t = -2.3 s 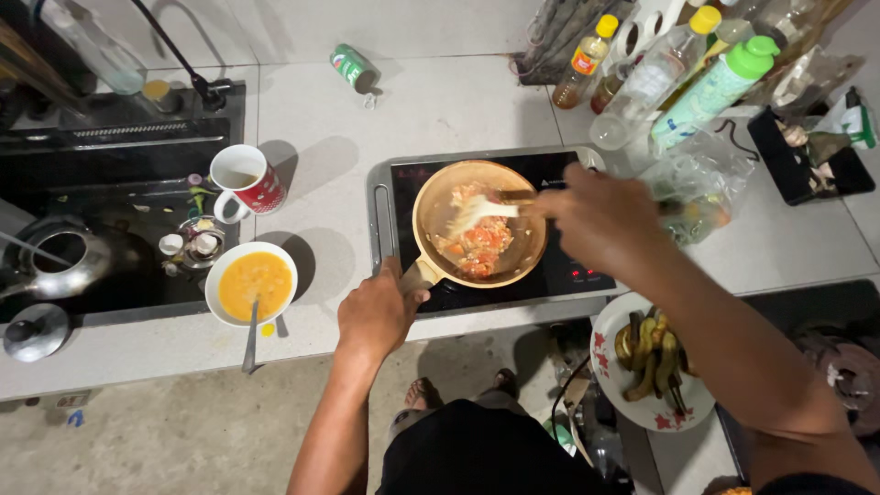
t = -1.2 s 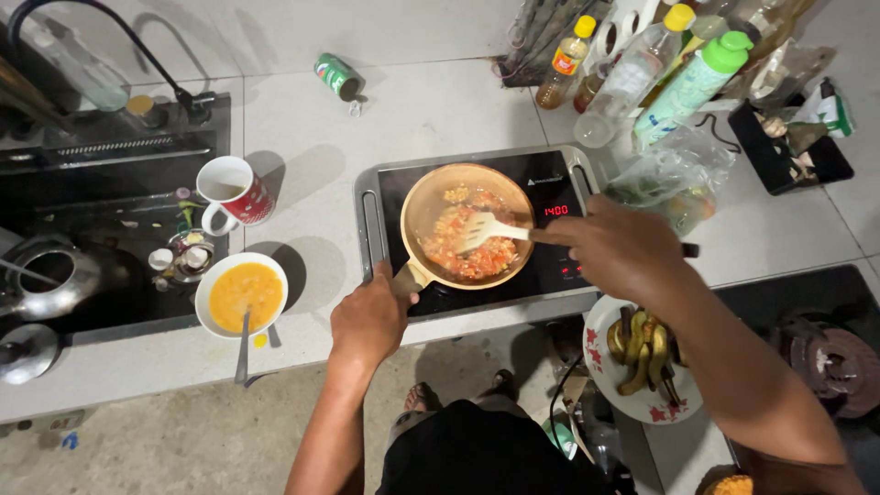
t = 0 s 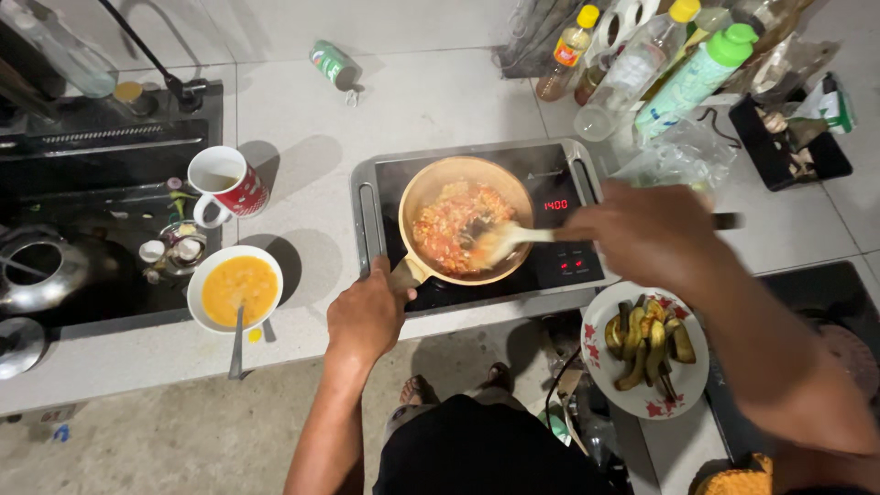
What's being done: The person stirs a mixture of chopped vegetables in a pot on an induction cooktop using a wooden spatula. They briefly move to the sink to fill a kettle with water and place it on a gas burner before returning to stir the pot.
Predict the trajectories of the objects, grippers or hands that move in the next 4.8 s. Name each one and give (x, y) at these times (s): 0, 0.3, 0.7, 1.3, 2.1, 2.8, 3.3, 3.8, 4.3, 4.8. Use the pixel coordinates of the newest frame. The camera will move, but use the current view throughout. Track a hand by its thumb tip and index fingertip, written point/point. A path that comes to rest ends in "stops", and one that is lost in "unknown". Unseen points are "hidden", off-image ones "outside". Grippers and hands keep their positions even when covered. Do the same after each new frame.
slotted spatula with wooden handle: (550, 235) (570, 224) (561, 240) (512, 218) (491, 200) (507, 182) (530, 206) (486, 203) (504, 207) (534, 231)
right hand: (604, 241)/(568, 236) (630, 225)/(578, 224) (623, 240)/(574, 243) (566, 235)/(530, 221) (534, 215)/(503, 203) (538, 185)/(553, 185) (575, 181)/(571, 186) (518, 168)/(531, 178) (526, 178)/(531, 181) (598, 251)/(577, 231)

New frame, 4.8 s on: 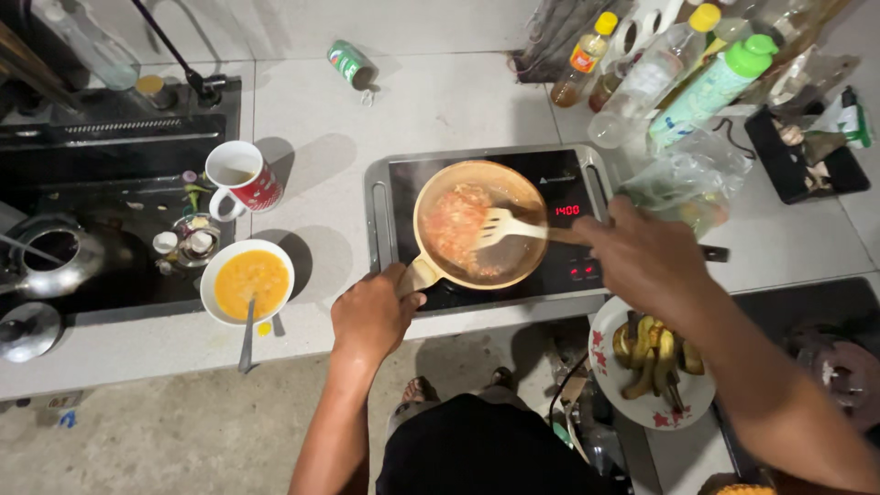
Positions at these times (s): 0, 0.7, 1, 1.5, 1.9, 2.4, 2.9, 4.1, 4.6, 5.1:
slotted spatula with wooden handle: (546, 234) (516, 224) (510, 224) (518, 218) (517, 206) (564, 242) (541, 253) (520, 227) (533, 233) (553, 238)
right hand: (610, 255)/(589, 235) (572, 252)/(545, 225) (558, 247)/(529, 224) (562, 239)/(530, 218) (565, 242)/(540, 220) (610, 270)/(577, 241) (595, 278)/(566, 253) (563, 248)/(537, 222) (582, 252)/(554, 235) (601, 260)/(579, 237)

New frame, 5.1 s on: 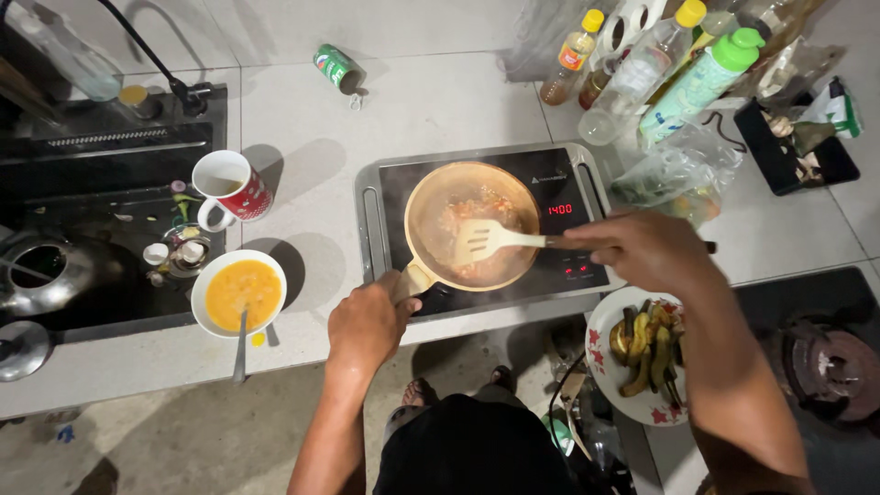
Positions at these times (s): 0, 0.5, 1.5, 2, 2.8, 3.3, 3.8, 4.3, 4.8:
slotted spatula with wooden handle: (543, 241) (509, 216) (547, 245) (569, 248) (546, 232) (534, 224) (545, 235) (561, 238) (568, 242)
left hand: (420, 304)/(395, 285) (416, 302)/(395, 283) (421, 303)/(404, 279) (422, 304)/(399, 288) (424, 304)/(398, 284) (425, 303)/(396, 281) (426, 305)/(394, 278) (425, 301)/(399, 278) (422, 303)/(384, 270)
right hand: (590, 261)/(569, 239) (558, 237)/(534, 214) (592, 268)/(567, 245) (628, 269)/(599, 248) (592, 255)/(570, 229) (578, 245)/(560, 218) (594, 254)/(576, 225) (611, 256)/(593, 228) (621, 257)/(588, 239)

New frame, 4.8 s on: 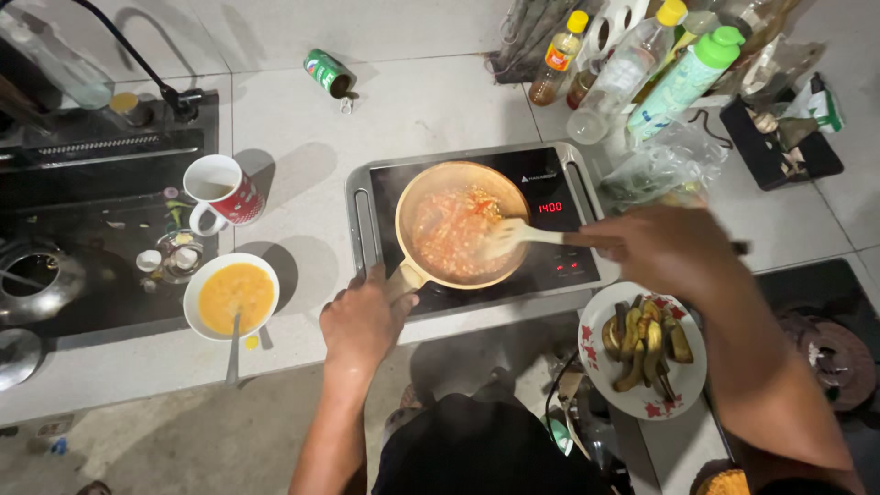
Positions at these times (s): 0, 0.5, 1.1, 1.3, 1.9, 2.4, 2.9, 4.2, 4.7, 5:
slotted spatula with wooden handle: (560, 238) (551, 245) (513, 235) (494, 233) (490, 195) (479, 176) (518, 202) (506, 245) (524, 225) (520, 220)
right hand: (612, 251)/(579, 234) (601, 249)/(564, 240) (562, 262)/(530, 234) (548, 253)/(506, 230) (519, 202)/(506, 194) (507, 147)/(513, 137) (549, 176)/(560, 174) (556, 269)/(532, 245) (569, 233)/(550, 214) (563, 238)/(549, 212)

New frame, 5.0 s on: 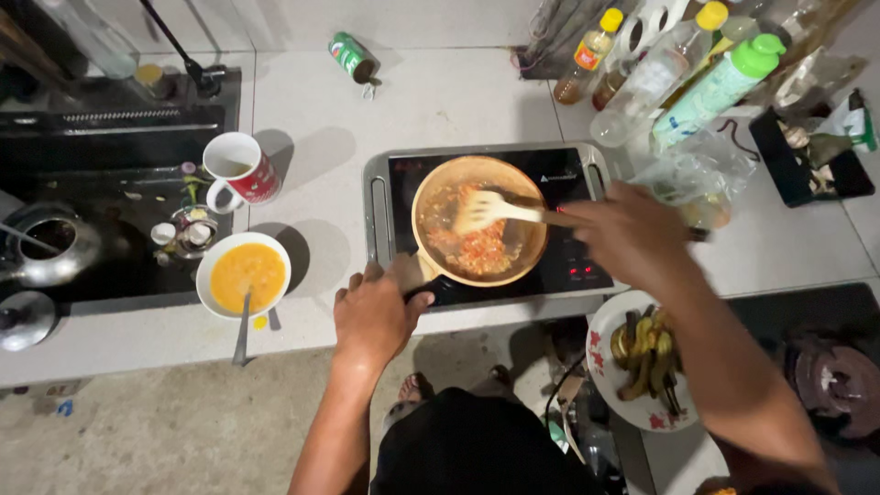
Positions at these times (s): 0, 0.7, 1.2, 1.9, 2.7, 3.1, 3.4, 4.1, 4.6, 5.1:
slotted spatula with wooden handle: (539, 216) (551, 231) (584, 222) (566, 261) (486, 221) (268, 174) (256, 166) (196, 160) (202, 147) (202, 147)
left hand: (431, 301)/(402, 261) (427, 303)/(403, 257) (427, 295)/(406, 248) (442, 308)/(412, 277) (383, 320)/(363, 295) (189, 345)/(168, 322) (106, 326)/(93, 304) (50, 269)/(46, 248) outside (22, 238)/(28, 227)
right hand: (582, 237)/(570, 210) (593, 259)/(587, 230) (601, 267)/(610, 236) (590, 309)/(594, 283) (491, 277)/(480, 259) (270, 221)/(266, 195) (245, 196)/(251, 179) (126, 186)/(106, 121) (109, 92)/(104, 73) (127, 76)/(144, 59)

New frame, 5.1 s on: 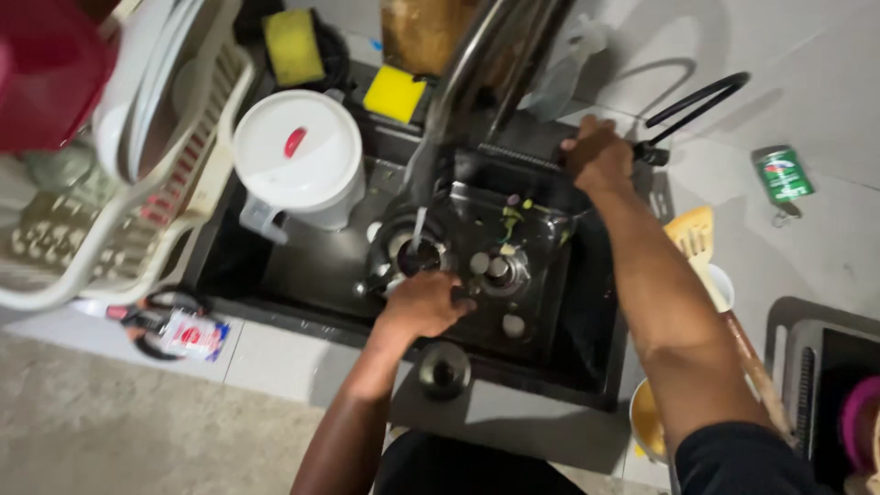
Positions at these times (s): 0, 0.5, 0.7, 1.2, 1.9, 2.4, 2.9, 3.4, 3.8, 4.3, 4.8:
steel kettle with black handle: (415, 254) (415, 254) (415, 254) (425, 262) (426, 270) (432, 270) (430, 274) (463, 271) (507, 283) (526, 310) (548, 356)
steel kettle lid with black knob: (443, 370) (443, 370) (443, 370) (443, 370) (443, 370) (443, 370) (443, 370) (454, 378) (517, 303) (528, 290) (565, 353)
left hand: (473, 306)/(460, 283) (489, 294)/(479, 252) (430, 317)/(410, 284) (374, 302)/(372, 285) (357, 290)/(361, 281) (364, 278)/(366, 266) (370, 280)/(366, 250) (449, 382)/(459, 361) (519, 336)/(526, 313) (539, 334)/(548, 316) (502, 369)/(518, 350)
right hand: (568, 143)/(589, 131) (558, 144)/(587, 129) (523, 174)/(546, 146) (422, 225)/(433, 202) (419, 260)/(419, 249) (423, 259)/(423, 250) (448, 247)/(451, 238) (494, 246)/(496, 239) (533, 263)/(535, 254) (557, 299)/(561, 283) (616, 355)/(622, 342)

